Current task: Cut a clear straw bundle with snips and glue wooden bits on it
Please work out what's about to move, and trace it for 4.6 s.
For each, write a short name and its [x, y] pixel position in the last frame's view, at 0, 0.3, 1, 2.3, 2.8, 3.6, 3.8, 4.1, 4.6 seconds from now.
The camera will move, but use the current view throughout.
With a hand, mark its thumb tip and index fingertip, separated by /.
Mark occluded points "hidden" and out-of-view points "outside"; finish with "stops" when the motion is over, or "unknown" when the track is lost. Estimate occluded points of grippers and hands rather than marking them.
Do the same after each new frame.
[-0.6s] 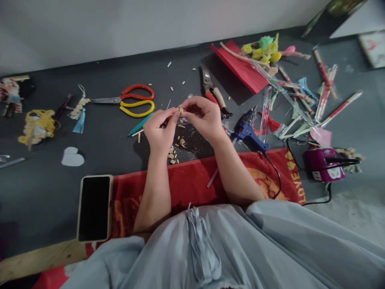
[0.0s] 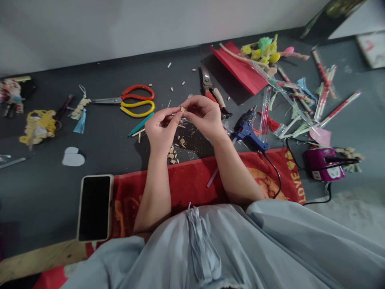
left hand: [182, 112]/[181, 110] [183, 111]/[179, 112] [182, 110]/[180, 113] [180, 109]/[179, 113] [178, 107]/[180, 116] [180, 111]/[177, 118] [180, 110]/[178, 118] [182, 111]/[178, 117] [177, 106]/[175, 114]
right hand: [180, 114]/[181, 108] [180, 114]/[180, 108] [179, 116]/[184, 109] [180, 116]/[179, 110] [181, 114]/[180, 111] [180, 117]/[177, 116] [180, 116]/[177, 114] [180, 116]/[175, 113] [245, 130]/[251, 123]

